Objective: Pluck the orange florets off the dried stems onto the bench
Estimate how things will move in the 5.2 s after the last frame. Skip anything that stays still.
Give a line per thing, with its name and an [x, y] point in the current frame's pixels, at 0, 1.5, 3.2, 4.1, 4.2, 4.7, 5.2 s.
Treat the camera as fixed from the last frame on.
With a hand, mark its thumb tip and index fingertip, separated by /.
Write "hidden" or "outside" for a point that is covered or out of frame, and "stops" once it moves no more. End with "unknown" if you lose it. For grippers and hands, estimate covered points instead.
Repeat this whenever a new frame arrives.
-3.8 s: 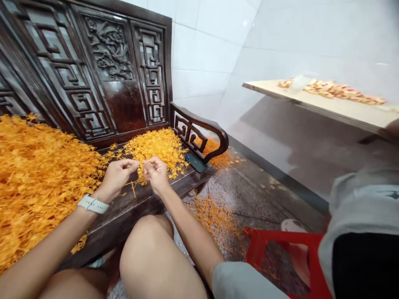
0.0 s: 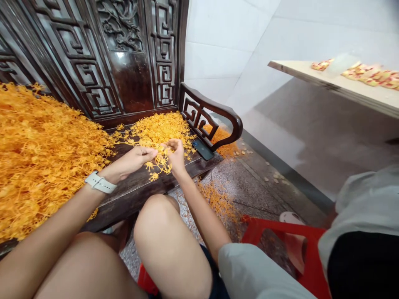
small orange floret sprig: [160, 161] [102, 137] [147, 130] [141, 138] [143, 138] [118, 131] [122, 131]
left hand: [163, 154]/[156, 163] [103, 143]/[102, 141] [156, 141]/[153, 142] [152, 151]/[148, 143] [151, 153]/[148, 144] [133, 133]/[129, 132] [131, 136]/[126, 137]
right hand: [163, 143]/[170, 142] [155, 121]/[146, 119] [161, 134]/[153, 138] [150, 129]/[152, 143] [152, 128]/[154, 143] [159, 199]/[168, 191] [161, 131]/[157, 131]

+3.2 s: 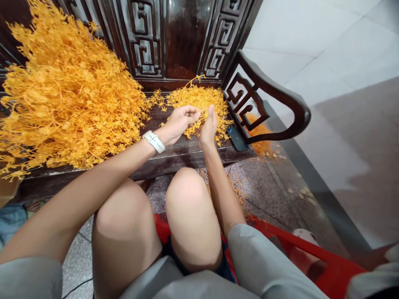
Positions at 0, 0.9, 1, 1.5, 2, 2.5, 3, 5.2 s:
small orange floret sprig: [195, 101] [188, 108] [189, 109] [167, 95] [169, 96] [174, 93] [174, 95] hidden
left hand: [202, 116]/[199, 116] [194, 126]/[193, 116] [193, 128]/[193, 117] [181, 100]/[177, 99] [177, 104]/[172, 104] [195, 113]/[186, 109] [197, 124]/[189, 121] [127, 148]/[127, 145]
right hand: [210, 109]/[196, 112] [201, 100]/[195, 117] [203, 100]/[197, 118] [201, 177]/[206, 172] [205, 107]/[200, 106] [197, 105]/[192, 111] [200, 104]/[194, 121] [199, 155]/[197, 159]

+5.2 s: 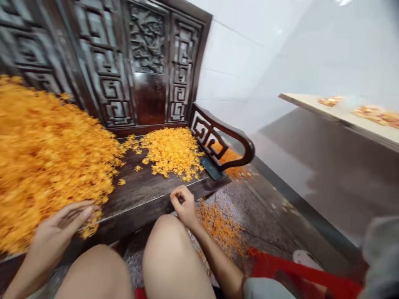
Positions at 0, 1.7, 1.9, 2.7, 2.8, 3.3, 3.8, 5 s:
right hand: [173, 195]/[172, 199] [159, 203]/[157, 192] [153, 216]/[156, 215] [136, 177]/[135, 178] [132, 177]/[132, 178] [114, 161]/[120, 167] [135, 147]/[147, 154] [86, 145]/[98, 146]

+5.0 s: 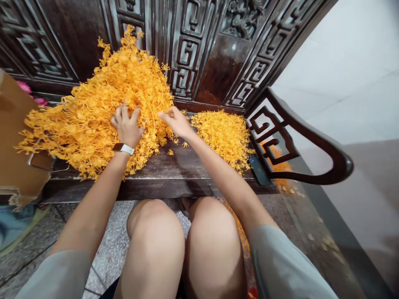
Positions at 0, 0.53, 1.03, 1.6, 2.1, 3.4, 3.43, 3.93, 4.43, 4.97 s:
long branching orange floret sprig: hidden [186, 112] [269, 119] [208, 149] [210, 146] [207, 165] [205, 166] [200, 167] [209, 163] [209, 165]
left hand: [142, 124]/[139, 109] [138, 119]/[120, 100] unknown
right hand: [158, 113]/[164, 116] [195, 99]/[194, 117] [264, 118]/[244, 132] [222, 137]/[214, 146] [233, 121]/[215, 130] [224, 127]/[224, 141] [229, 129]/[228, 144] [271, 84]/[244, 90] unknown

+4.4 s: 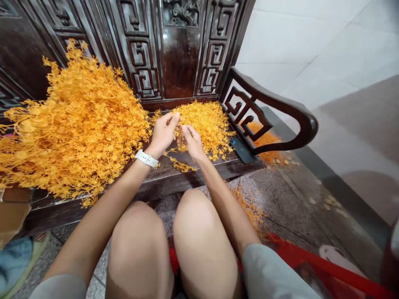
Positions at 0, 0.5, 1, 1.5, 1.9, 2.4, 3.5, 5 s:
long branching orange floret sprig: [180, 154] [180, 157] [193, 170] [200, 178] [192, 170] [199, 160] [193, 163] [199, 181]
left hand: [180, 113]/[180, 123] [188, 113]/[179, 125] [169, 101]/[168, 113] [178, 56]/[183, 72] [202, 134]/[196, 140] [203, 123]/[196, 130] [195, 128]/[190, 135] unknown

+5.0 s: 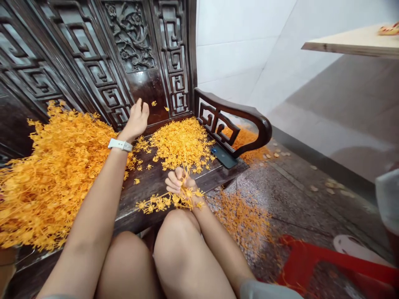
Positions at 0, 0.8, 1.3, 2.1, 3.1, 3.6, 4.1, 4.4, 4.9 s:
long branching orange floret sprig: [175, 198] [173, 181] [173, 185] [168, 206] [172, 180] [169, 183] [167, 188] [168, 184] [142, 196]
right hand: [185, 181]/[180, 178] [173, 154]/[177, 156] [169, 158]/[170, 156] [174, 193]/[171, 192] [169, 157]/[173, 160] [170, 156]/[173, 160] [163, 157]/[164, 166] [170, 156]/[162, 163] [163, 156]/[165, 146]

